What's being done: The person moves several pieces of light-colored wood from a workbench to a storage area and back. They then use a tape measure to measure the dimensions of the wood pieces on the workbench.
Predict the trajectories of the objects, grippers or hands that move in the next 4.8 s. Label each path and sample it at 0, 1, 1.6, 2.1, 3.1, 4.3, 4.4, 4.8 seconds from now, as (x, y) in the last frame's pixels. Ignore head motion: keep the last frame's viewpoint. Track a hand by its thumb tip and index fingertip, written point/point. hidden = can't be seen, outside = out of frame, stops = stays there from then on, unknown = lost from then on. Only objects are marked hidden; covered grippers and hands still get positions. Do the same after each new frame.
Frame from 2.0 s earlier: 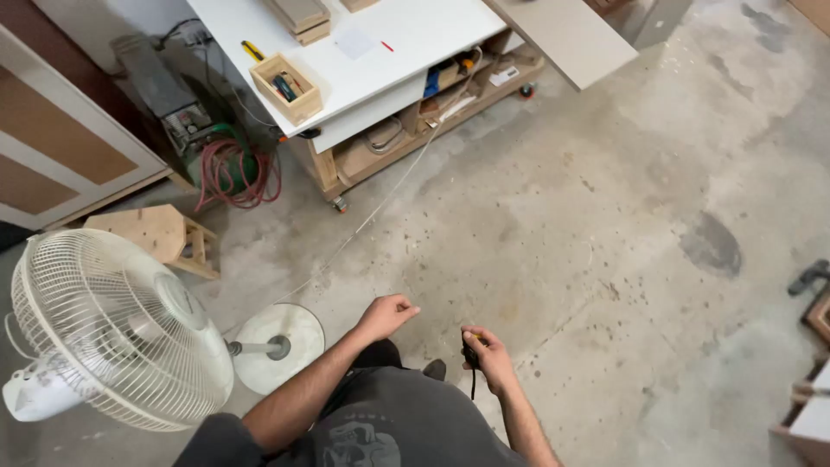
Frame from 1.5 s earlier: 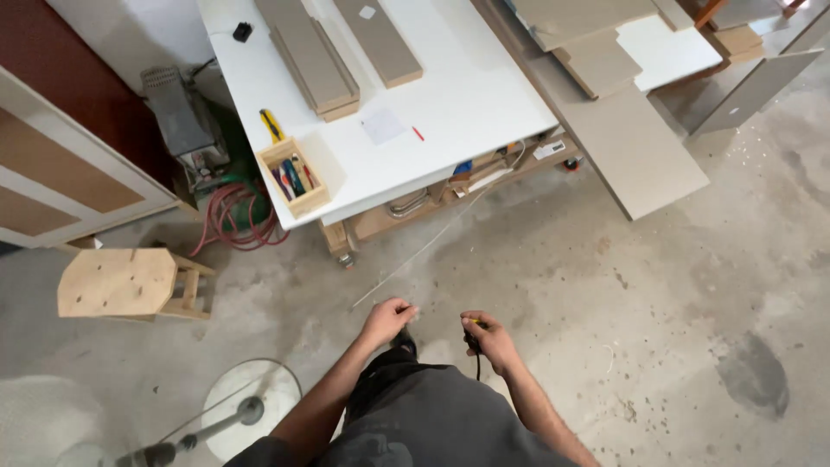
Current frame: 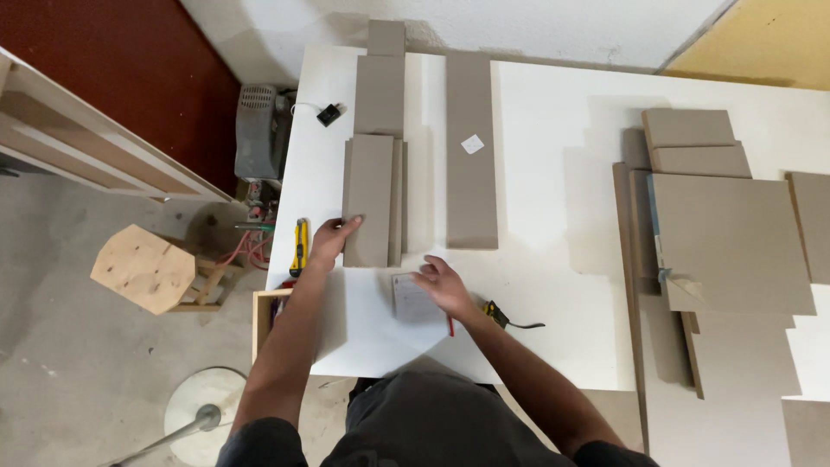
stack of short taupe boards: (372, 201) (438, 183) outside outside outside outside outside outside
left hand: (362, 215)/(342, 221) (446, 242)/(417, 218) outside outside outside outside outside outside
right hand: (409, 274)/(427, 258) (463, 274)/(456, 258) outside outside outside outside outside outside

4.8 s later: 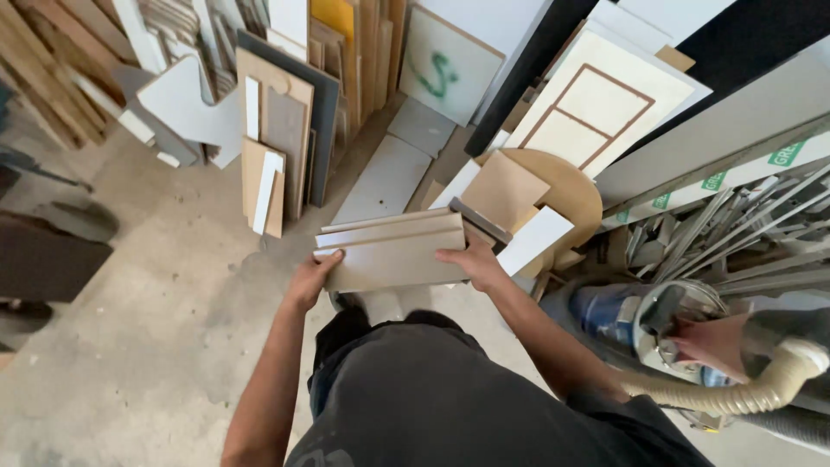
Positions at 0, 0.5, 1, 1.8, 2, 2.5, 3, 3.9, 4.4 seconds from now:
stack of short taupe boards: (392, 250) (423, 77) (427, 84) (436, 74) (438, 71) hidden hidden hidden hidden
left hand: (342, 251)/(328, 254) (351, 119)/(342, 135) (391, 96)/(389, 109) (408, 91)/(402, 107) (406, 95)/(401, 109) (341, 145)/(340, 155) (327, 456)/(338, 450) outside outside
right hand: (427, 250)/(444, 230) (432, 98)/(445, 84) (434, 101)/(436, 87) (444, 97)/(449, 79) (443, 98)/(449, 88) (390, 165)/(386, 165) (289, 317)/(303, 309) outside outside

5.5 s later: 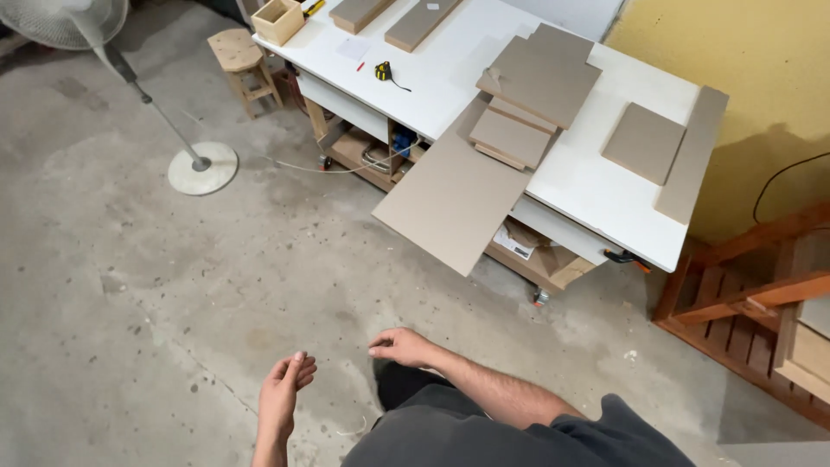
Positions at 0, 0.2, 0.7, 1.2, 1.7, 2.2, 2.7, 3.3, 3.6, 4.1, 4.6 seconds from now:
taupe board with white label: (361, 8) (361, 8) (361, 8) (361, 8) (361, 8) outside outside (424, 3) (425, 6) outside (432, 3)
left hand: (299, 353)/(308, 356) (284, 277)/(293, 285) (260, 156)/(266, 167) (289, 62)/(290, 75) (326, 19)/(325, 26) outside/(341, 16) (389, 13)/(382, 27) (400, 21)/(390, 34) (398, 36)/(391, 47) outside/(405, 21) outside/(426, 17)
right hand: (370, 353)/(369, 349) (332, 283)/(331, 282) (309, 139)/(308, 147) (322, 82)/(331, 99) (349, 25)/(352, 36) (357, 14)/(366, 36) (395, 18)/(405, 41) (405, 28)/(416, 42) (398, 23)/(411, 47) (414, 11)/(418, 34) (420, 16)/(427, 31)

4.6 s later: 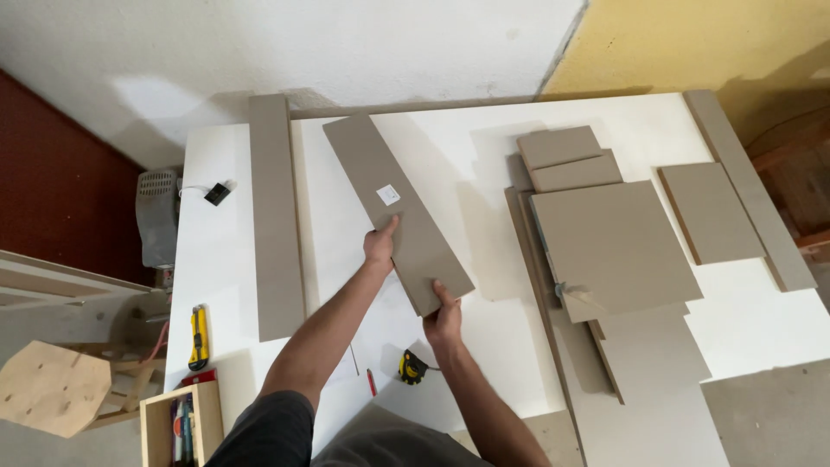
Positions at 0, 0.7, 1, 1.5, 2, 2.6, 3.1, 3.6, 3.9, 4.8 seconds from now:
taupe board with white label: (396, 210) outside outside outside outside outside outside outside outside outside
taupe board with white label: hidden (509, 460) outside outside outside hidden hidden hidden hidden outside
left hand: (401, 211)/(393, 226) (445, 354)/(493, 362) outside outside outside outside outside outside outside outside
right hand: (436, 276)/(445, 274) outside outside outside outside outside outside outside outside outside

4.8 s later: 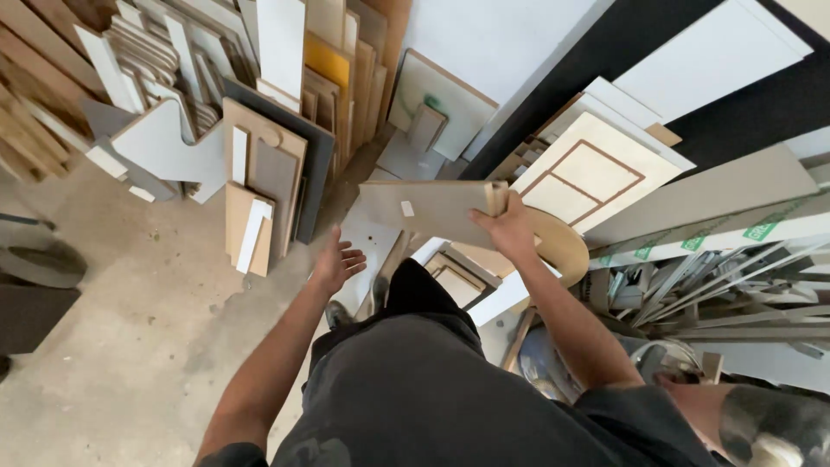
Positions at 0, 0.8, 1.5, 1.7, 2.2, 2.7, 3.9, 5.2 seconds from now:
taupe board with white label: (425, 210) (424, 74) (431, 67) (433, 73) (435, 79) hidden hidden hidden
taupe board with white label: (441, 188) (426, 71) (434, 65) (438, 70) (443, 72) hidden hidden hidden
left hand: (334, 227)/(348, 245) (371, 120)/(375, 142) (382, 121)/(383, 142) (379, 118)/(380, 138) (371, 122)/(377, 138) (306, 328)/(315, 327) outside outside
right hand: (466, 213)/(493, 202) (436, 101)/(439, 91) (443, 96)/(456, 77) (448, 101)/(462, 89) (470, 104)/(486, 91) (319, 260)/(323, 258) outside outside

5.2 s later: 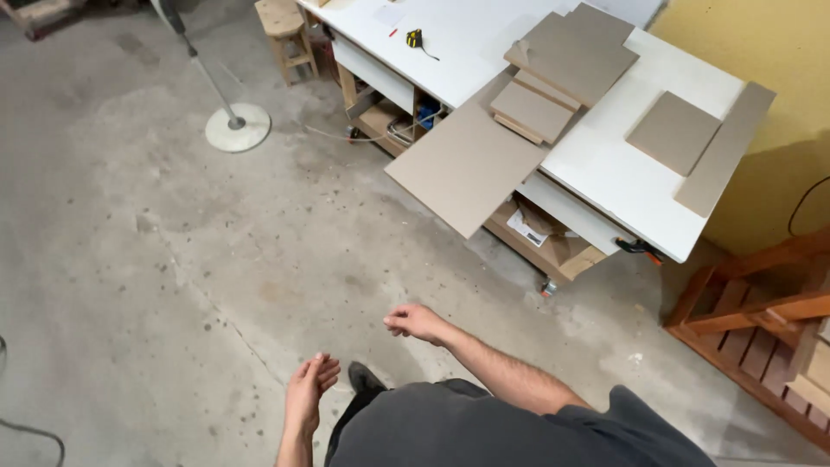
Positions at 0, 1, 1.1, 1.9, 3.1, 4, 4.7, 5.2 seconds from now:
left hand: (321, 354)/(331, 357) (298, 66)/(296, 78) (310, 51)/(307, 62) (402, 3)/outside (328, 12)/outside outside outside outside
right hand: (385, 320)/(385, 325) (341, 56)/(346, 71) (350, 45)/(355, 62) outside/(390, 1) outside (77, 23)/(83, 18) outside outside

